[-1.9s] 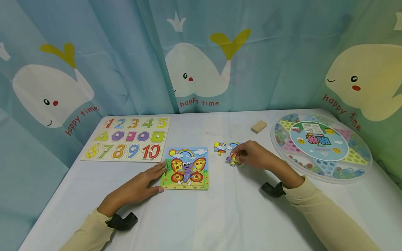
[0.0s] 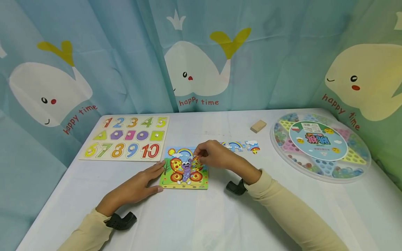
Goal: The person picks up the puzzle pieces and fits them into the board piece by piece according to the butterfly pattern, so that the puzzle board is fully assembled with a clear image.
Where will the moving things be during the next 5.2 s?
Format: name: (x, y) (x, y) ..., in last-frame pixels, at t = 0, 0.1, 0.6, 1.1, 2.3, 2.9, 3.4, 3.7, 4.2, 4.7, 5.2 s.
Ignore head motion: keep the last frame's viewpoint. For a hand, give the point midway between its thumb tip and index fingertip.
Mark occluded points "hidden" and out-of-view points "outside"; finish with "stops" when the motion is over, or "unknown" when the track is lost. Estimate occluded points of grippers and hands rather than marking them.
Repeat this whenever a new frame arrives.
right hand: (204, 160) (205, 161) (202, 162) (201, 163) (200, 163) (200, 164) (201, 162) (205, 155) (214, 147) (221, 143) (225, 143)

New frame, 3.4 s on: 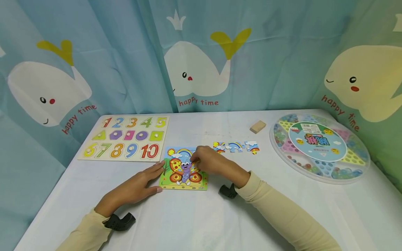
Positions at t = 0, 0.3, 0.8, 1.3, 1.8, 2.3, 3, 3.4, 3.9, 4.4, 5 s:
sun puzzle piece: (219, 147) (219, 147) (219, 147) (219, 147) (218, 148) (218, 147) (219, 147) (218, 148) (213, 147) (202, 146) (188, 148)
right hand: (200, 163) (205, 155) (213, 148) (220, 144) (225, 143) (225, 145) (226, 145) (226, 142) (223, 141) (212, 139) (197, 141)

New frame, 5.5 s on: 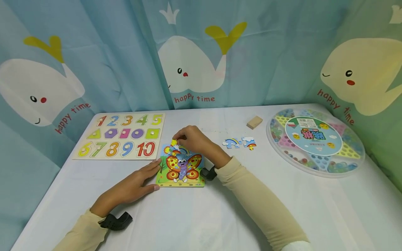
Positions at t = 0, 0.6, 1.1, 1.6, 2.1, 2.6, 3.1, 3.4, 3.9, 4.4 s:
right hand: (183, 141) (176, 145) (174, 148) (174, 150) (175, 151) (176, 152) (176, 152) (177, 152) (182, 149) (192, 148)

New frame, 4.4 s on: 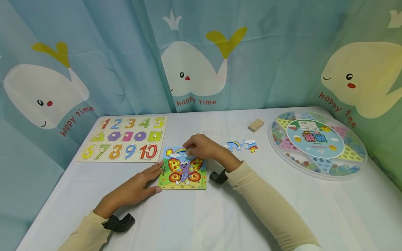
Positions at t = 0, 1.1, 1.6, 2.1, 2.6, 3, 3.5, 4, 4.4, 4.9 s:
blue rainbow puzzle piece: (233, 146) (233, 146) (233, 146) (233, 145) (232, 145) (232, 145) (232, 145) (232, 145) (228, 144) (218, 142)
right hand: (193, 150) (222, 143) (234, 141) (240, 142) (240, 143) (240, 144) (241, 144) (242, 141) (237, 139) (228, 137)

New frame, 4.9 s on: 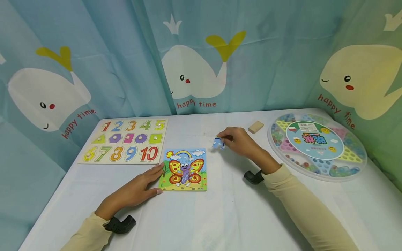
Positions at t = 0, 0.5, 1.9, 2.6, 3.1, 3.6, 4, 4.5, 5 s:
blue rainbow puzzle piece: (218, 143) (209, 140) (188, 151) (183, 155) stops
right hand: (228, 139) (219, 136) (194, 146) (190, 151) (190, 151) (190, 153) (189, 153) stops

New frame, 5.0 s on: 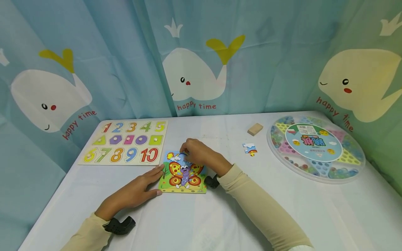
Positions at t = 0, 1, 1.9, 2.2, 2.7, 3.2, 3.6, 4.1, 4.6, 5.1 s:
right hand: (190, 157) (190, 158) (191, 158) (191, 158) (192, 157) (204, 150) (218, 147) (234, 143) (246, 142) (254, 145)

